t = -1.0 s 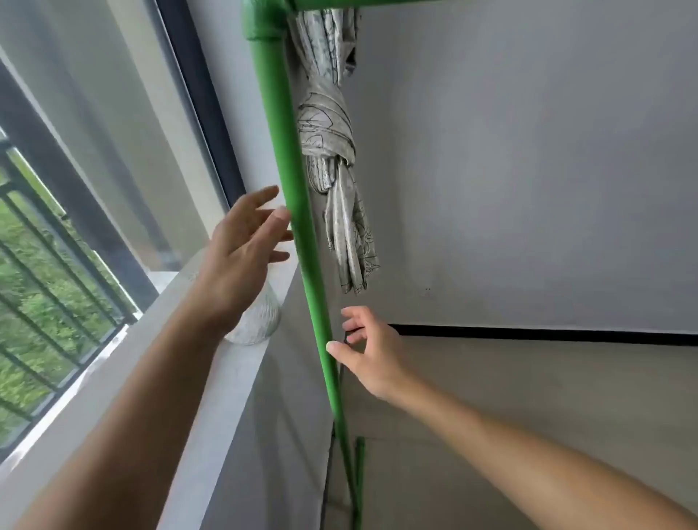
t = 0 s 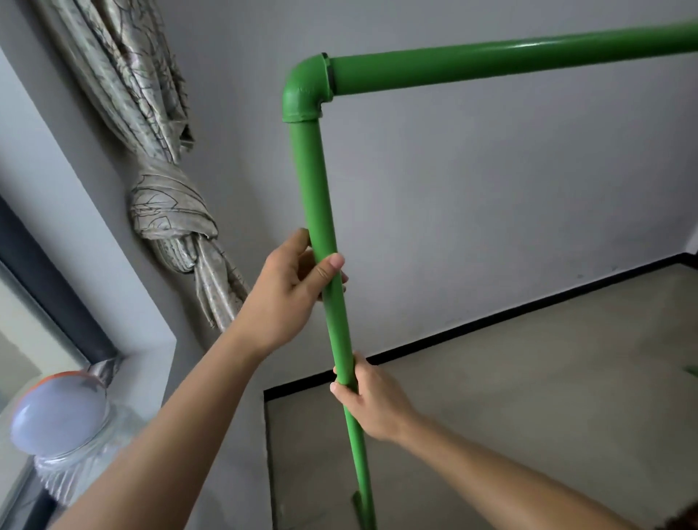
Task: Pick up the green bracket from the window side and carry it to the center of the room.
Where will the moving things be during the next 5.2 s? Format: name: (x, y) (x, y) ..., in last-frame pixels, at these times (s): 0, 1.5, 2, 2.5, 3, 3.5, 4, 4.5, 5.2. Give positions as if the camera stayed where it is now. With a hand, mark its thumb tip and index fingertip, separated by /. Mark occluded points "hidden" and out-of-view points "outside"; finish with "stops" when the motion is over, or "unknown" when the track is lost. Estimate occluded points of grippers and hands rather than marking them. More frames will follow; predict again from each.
green pipe rack (bracket): (330, 279) (660, 224) outside outside outside outside outside outside (578, 132)
left hand: (337, 255)/(329, 258) (686, 187)/(687, 170) outside outside outside outside outside outside (589, 103)/(591, 101)
right hand: (332, 380)/(339, 371) (584, 314)/(585, 323) (670, 265)/(673, 274) (693, 214)/(695, 226) outside outside outside (649, 211)/(657, 215) (556, 179)/(561, 181)

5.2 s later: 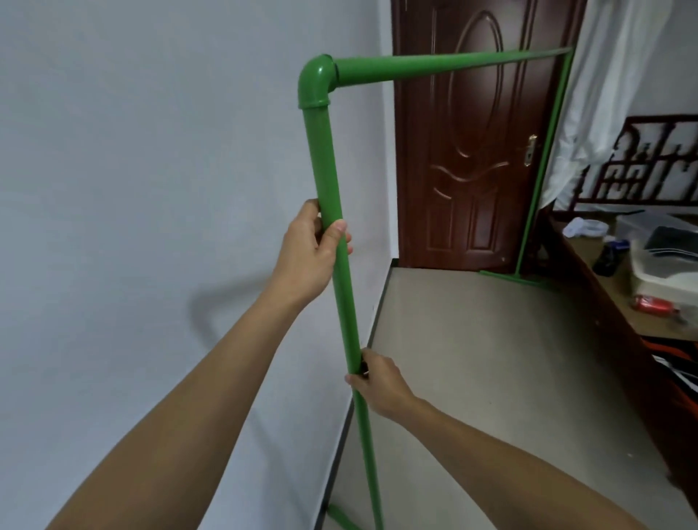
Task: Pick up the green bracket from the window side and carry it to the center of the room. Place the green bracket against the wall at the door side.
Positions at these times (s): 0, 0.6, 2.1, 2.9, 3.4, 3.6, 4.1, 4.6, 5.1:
green pipe rack (bracket): (342, 279) (338, 282) (534, 167) (534, 167) (534, 167) (534, 167) (534, 167) (514, 110) (462, 116)
left hand: (340, 219)/(340, 212) (336, 225)/(333, 217) (508, 276)/(513, 274) (511, 196)/(514, 195) (522, 139)/(525, 136) (532, 122)/(533, 120) (555, 101)/(548, 97) (524, 97)/(520, 99) (470, 102)/(468, 100)
right hand: (347, 373)/(353, 367) (342, 375)/(347, 369) (670, 295)/(664, 294) (594, 197)/(592, 197) (567, 158)/(565, 159) (557, 152)/(557, 152) (541, 145)/(543, 145) (509, 148)/(508, 150) (462, 152)/(462, 150)

